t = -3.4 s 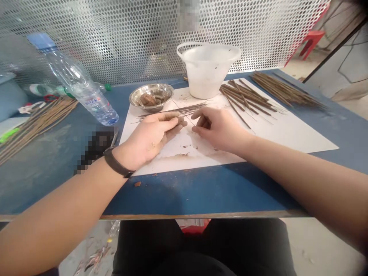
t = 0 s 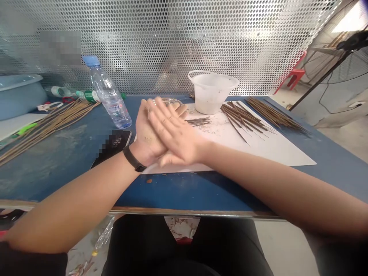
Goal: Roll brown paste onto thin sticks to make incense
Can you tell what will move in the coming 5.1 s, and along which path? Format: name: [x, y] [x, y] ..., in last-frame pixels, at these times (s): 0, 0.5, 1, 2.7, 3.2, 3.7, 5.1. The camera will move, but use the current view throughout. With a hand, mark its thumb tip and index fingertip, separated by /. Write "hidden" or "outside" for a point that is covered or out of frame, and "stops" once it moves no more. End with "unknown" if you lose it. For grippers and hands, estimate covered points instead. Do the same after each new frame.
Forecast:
thin incense stick: hidden hidden hidden hidden hidden [226, 99] [220, 106]
small lump of brown paste: hidden hidden hidden hidden hidden [198, 142] [203, 158]
right hand: [153, 172]/[143, 115] [163, 137]/[161, 83] [141, 190]/[133, 125] [199, 137]/[200, 131] [206, 134]/[213, 137] [217, 105]/[223, 115] [210, 138]/[213, 131]

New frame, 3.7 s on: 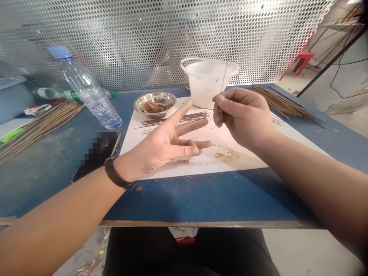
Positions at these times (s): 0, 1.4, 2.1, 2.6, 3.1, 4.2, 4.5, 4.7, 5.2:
thin incense stick: [223, 88] [213, 98] [217, 89] [199, 85] [207, 98] hidden hidden hidden [197, 138]
small lump of brown paste: [191, 143] [197, 162] [191, 142] [191, 142] [192, 142] hidden hidden hidden [185, 140]
left hand: [198, 151]/[196, 101] [207, 180]/[219, 128] [196, 152]/[200, 113] [192, 146]/[194, 137] [188, 126]/[191, 126] [172, 133]/[171, 133] [172, 134]/[172, 133] [176, 135]/[175, 134] [185, 144]/[186, 136]
right hand: [212, 96]/[220, 108] [201, 141]/[207, 130] [191, 129]/[203, 131] [189, 132]/[195, 136] [190, 129]/[198, 135] [214, 117]/[214, 120] [211, 118]/[210, 124] [206, 123]/[206, 130] [198, 136]/[200, 142]

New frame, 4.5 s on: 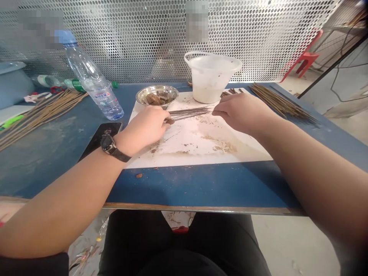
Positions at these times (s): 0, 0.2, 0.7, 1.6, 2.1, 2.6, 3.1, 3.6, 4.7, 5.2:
thin incense stick: hidden hidden [197, 132] [189, 137] [190, 139] [191, 140] [192, 142] [192, 143] [192, 139] [190, 140]
small lump of brown paste: hidden hidden [185, 133] hidden hidden hidden hidden [186, 144] hidden hidden
left hand: [173, 127]/[172, 126] [176, 127]/[176, 127] [185, 136]/[186, 129] [176, 120]/[175, 124] [173, 126]/[174, 127] [169, 134]/[174, 130] [168, 134]/[172, 132] stops
right hand: [211, 113]/[210, 119] [206, 117]/[206, 124] [198, 130]/[199, 136] [175, 157]/[181, 140] [169, 163]/[184, 146] unknown

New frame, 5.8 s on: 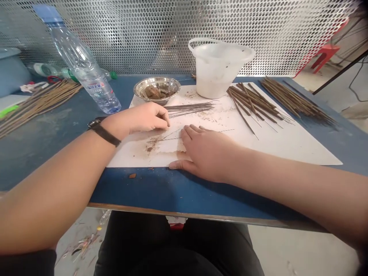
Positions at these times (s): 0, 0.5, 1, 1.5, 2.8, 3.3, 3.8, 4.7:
thin incense stick: [191, 136] [191, 136] [193, 141] [193, 144] [197, 144] [200, 143] [198, 134] [198, 135]
left hand: [166, 130]/[166, 130] [166, 131]/[168, 129] [165, 129]/[164, 128] [171, 122]/[160, 121] [166, 132]/[166, 130] [168, 131]/[167, 129] [170, 129]/[169, 128] [170, 127]/[172, 127]
right hand: [169, 163]/[181, 133] [166, 169]/[178, 134] [167, 177]/[181, 139] [167, 192]/[180, 145] [171, 181]/[184, 142] [169, 181]/[184, 140] [178, 158]/[184, 125] [182, 156]/[188, 125]

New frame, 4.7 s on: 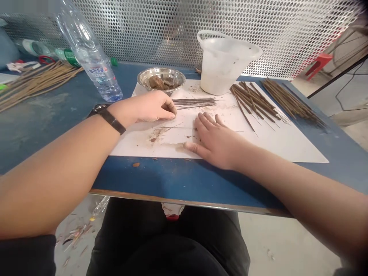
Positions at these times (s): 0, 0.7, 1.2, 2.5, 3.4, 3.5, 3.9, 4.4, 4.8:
left hand: [174, 120]/[175, 120] [175, 121]/[175, 122] [175, 121]/[174, 122] [177, 123]/[176, 122] [179, 115]/[178, 121] [179, 114]/[178, 120] [179, 117]/[175, 121] [178, 121]/[174, 121] [181, 123]/[174, 121]
right hand: [185, 148]/[191, 118] [183, 147]/[189, 117] [183, 149]/[187, 120] [178, 152]/[184, 121] [181, 149]/[188, 120] [181, 143]/[189, 117] [183, 148]/[189, 120] [183, 153]/[190, 122] [204, 133]/[203, 121]

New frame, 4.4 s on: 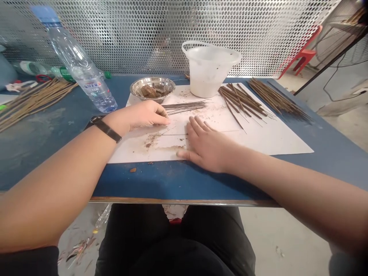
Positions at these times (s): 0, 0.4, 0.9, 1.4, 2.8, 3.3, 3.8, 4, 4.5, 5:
thin incense stick: [197, 133] [193, 129] [188, 124] hidden [184, 128] [186, 125] [183, 129] [182, 131] [179, 130] [184, 131]
small lump of brown paste: hidden [197, 129] [186, 124] hidden [170, 129] [164, 129] [163, 133] [163, 135] stops
left hand: [171, 126]/[168, 126] [174, 127]/[167, 127] [187, 130]/[186, 118] [189, 134]/[187, 132] [168, 118]/[161, 123] [161, 119]/[159, 122] [161, 117]/[159, 118] [164, 116]/[159, 118] [165, 114]/[157, 119] [162, 113]/[157, 119]
right hand: [177, 156]/[183, 126] [196, 135]/[195, 123] [200, 123]/[201, 127] [196, 128]/[194, 133] [192, 127]/[193, 123] [149, 154]/[164, 130] [142, 156]/[161, 125] [141, 166]/[162, 133] [144, 161]/[160, 134] [148, 166]/[161, 138]

